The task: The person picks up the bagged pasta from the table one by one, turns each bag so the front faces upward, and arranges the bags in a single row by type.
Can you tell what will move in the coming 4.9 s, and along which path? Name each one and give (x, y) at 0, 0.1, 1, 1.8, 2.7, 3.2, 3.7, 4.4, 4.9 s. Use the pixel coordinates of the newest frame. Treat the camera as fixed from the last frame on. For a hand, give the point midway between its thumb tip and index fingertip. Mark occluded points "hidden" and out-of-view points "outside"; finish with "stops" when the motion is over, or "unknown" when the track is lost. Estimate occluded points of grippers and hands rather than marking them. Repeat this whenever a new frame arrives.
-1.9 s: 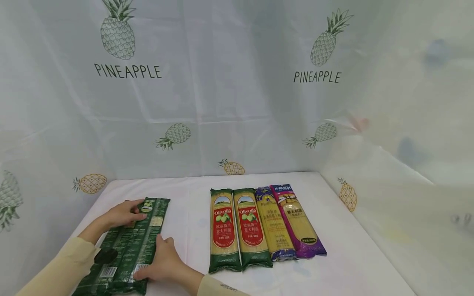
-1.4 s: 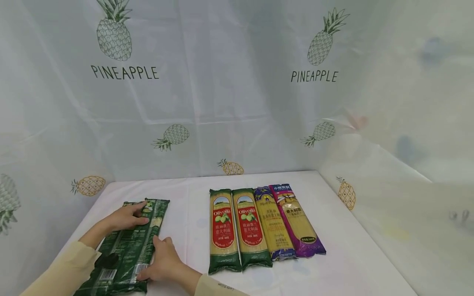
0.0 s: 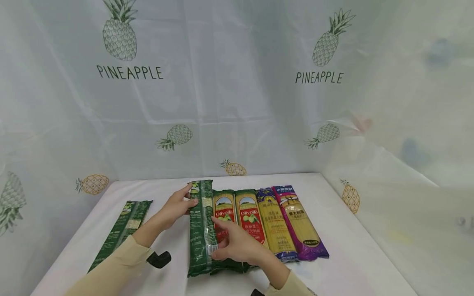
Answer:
green and red Olivoilà spaghetti bag: (202, 227) (208, 226) (226, 222) stops
left hand: (194, 193) (200, 192) (217, 187) (220, 189) (216, 189) (219, 190) (225, 193) stops
right hand: (209, 240) (215, 239) (235, 227) (232, 225) (237, 227) stops

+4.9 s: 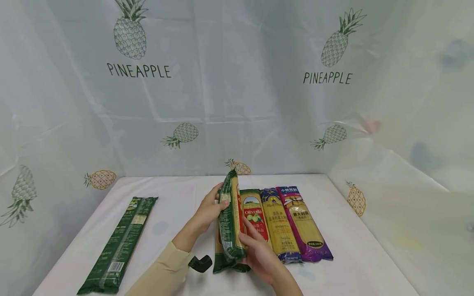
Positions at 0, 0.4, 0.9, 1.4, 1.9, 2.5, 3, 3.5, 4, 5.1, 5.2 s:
green and red Olivoilà spaghetti bag: (231, 219) (234, 218) (233, 218) (232, 218) (232, 217) (229, 219) (227, 221) (222, 223) (209, 227) (202, 228) (201, 228)
left hand: (226, 193) (228, 193) (229, 191) (232, 192) (228, 191) (225, 193) (222, 195) (215, 194) (201, 195) (196, 203) (196, 202)
right hand: (242, 227) (243, 226) (240, 227) (236, 229) (235, 227) (239, 227) (236, 229) (229, 230) (215, 232) (204, 237) (204, 237)

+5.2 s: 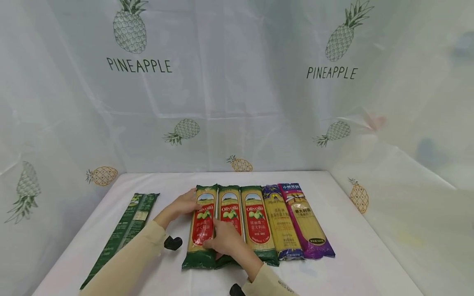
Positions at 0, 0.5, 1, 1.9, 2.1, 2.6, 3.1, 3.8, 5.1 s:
green and red Olivoilà spaghetti bag: (124, 236) (124, 236) (124, 236) (124, 236) (124, 236) (124, 236) (124, 236) (124, 236) (137, 231)
left hand: (198, 199) (199, 199) (199, 200) (199, 199) (199, 200) (194, 201) (159, 193) (129, 202) (141, 193)
right hand: (206, 234) (205, 236) (205, 236) (207, 235) (207, 235) (207, 233) (187, 239) (139, 251) unknown

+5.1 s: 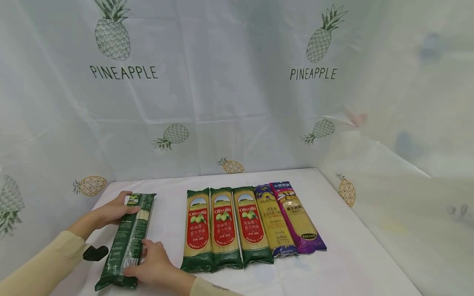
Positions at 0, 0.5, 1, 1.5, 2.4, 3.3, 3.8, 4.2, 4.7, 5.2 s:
green and red Olivoilà spaghetti bag: (130, 239) (169, 222) (208, 223) (221, 224) (221, 219) (224, 220) (223, 220) (223, 219) stops
left hand: (132, 201) (164, 185) (201, 183) (214, 187) (220, 186) (217, 186) stops

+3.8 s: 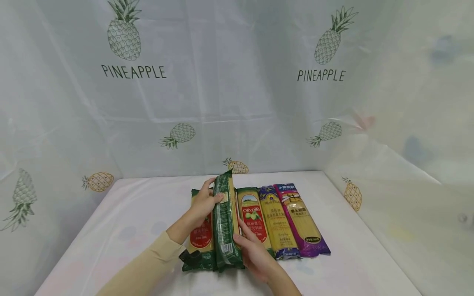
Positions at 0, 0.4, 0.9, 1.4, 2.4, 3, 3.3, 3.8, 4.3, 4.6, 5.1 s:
green and red Olivoilà spaghetti bag: (226, 220) (227, 218) (225, 216) (223, 216) (224, 216) (224, 219) (224, 219) (222, 219) (219, 221) (216, 223) (208, 225)
left hand: (219, 186) (219, 187) (220, 184) (219, 185) (216, 184) (218, 186) (217, 186) (216, 186) (212, 187) (208, 189) (200, 191)
right hand: (237, 227) (236, 227) (231, 225) (228, 225) (231, 227) (231, 227) (229, 227) (226, 228) (227, 228) (224, 232) (215, 234)

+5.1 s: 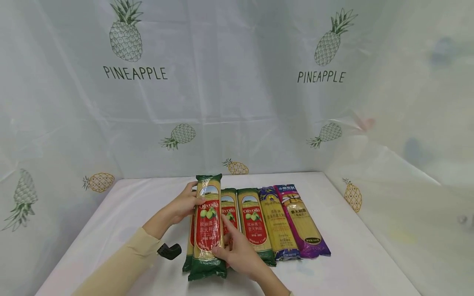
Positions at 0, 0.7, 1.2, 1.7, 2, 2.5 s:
green and red Olivoilà spaghetti bag: (208, 225) (180, 226) (172, 230) stops
left hand: (200, 191) (176, 193) (170, 199) (170, 204) stops
right hand: (215, 234) (185, 233) (174, 235) (172, 239) stops

